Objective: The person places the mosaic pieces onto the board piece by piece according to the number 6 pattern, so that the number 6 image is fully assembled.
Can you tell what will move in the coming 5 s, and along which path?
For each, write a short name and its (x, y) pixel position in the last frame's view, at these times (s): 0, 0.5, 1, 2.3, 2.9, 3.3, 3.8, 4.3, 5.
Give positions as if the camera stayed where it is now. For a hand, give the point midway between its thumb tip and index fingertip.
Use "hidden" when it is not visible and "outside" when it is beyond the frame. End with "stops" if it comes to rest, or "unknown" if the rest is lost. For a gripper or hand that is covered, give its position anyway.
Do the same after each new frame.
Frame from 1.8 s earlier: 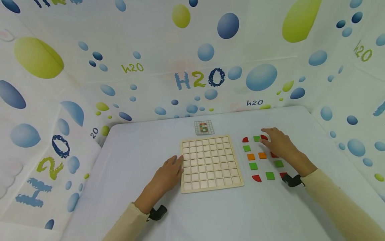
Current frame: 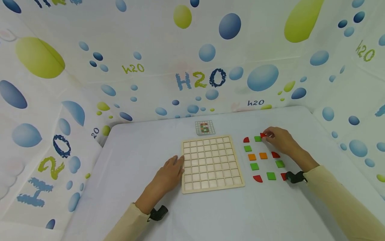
red quarter-circle tile: (263, 135) (248, 137) (232, 142) (215, 146) stops
right hand: (258, 137) (244, 139) (228, 143) (210, 148) (209, 149) (209, 148) (209, 148) (209, 148) (228, 139)

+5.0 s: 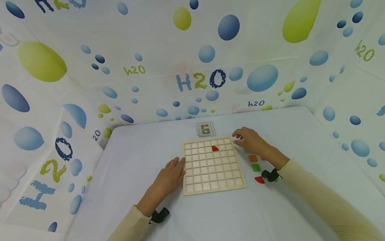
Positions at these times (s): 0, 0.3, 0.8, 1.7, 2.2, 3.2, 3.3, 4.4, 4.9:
green square tile: (259, 139) (259, 139) (259, 139) (259, 140) (257, 139) (232, 141) (229, 142) (212, 149) (210, 150)
right hand: (229, 140) (240, 138) (252, 139) (254, 140) (252, 139) (229, 141) (226, 142) (207, 150) (205, 151)

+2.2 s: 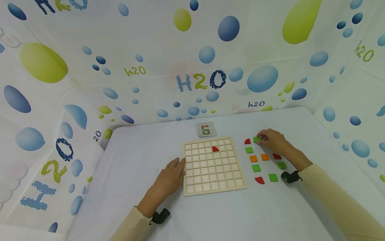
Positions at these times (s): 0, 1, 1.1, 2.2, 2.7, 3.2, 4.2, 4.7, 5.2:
green square tile: (257, 139) (233, 142) (230, 142) (212, 150) (210, 151) stops
right hand: (252, 140) (229, 142) (226, 143) (208, 151) (205, 152) (204, 151) (231, 139) (242, 141) (243, 142)

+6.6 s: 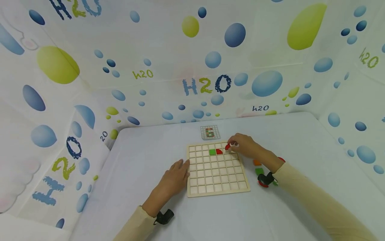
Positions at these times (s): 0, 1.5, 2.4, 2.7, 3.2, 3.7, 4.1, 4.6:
red quarter-circle tile: (227, 147) (206, 153) stops
right hand: (224, 147) (202, 155) (205, 151) (216, 146) (236, 146) (246, 152) (248, 155) (249, 155)

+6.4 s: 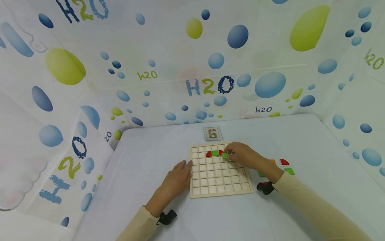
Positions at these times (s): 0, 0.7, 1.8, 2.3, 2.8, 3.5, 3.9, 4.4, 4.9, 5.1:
green square tile: (225, 156) (214, 160) (210, 160) stops
right hand: (221, 156) (209, 160) (205, 160) (204, 161) (204, 161) (224, 151) (244, 153) (254, 160) (256, 164) (254, 165)

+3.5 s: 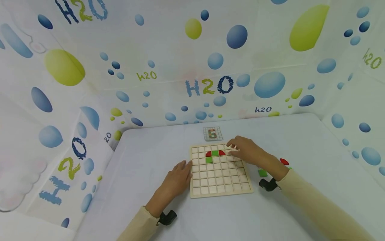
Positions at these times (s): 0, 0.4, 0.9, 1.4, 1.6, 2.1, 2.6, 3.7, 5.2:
orange square tile: (260, 163) (260, 163) (260, 163) (260, 163) (260, 163) (259, 163) (255, 161) (217, 165) (209, 167)
right hand: (224, 151) (243, 153) (254, 160) (255, 164) (254, 165) (254, 165) (250, 163) (212, 166) (204, 170)

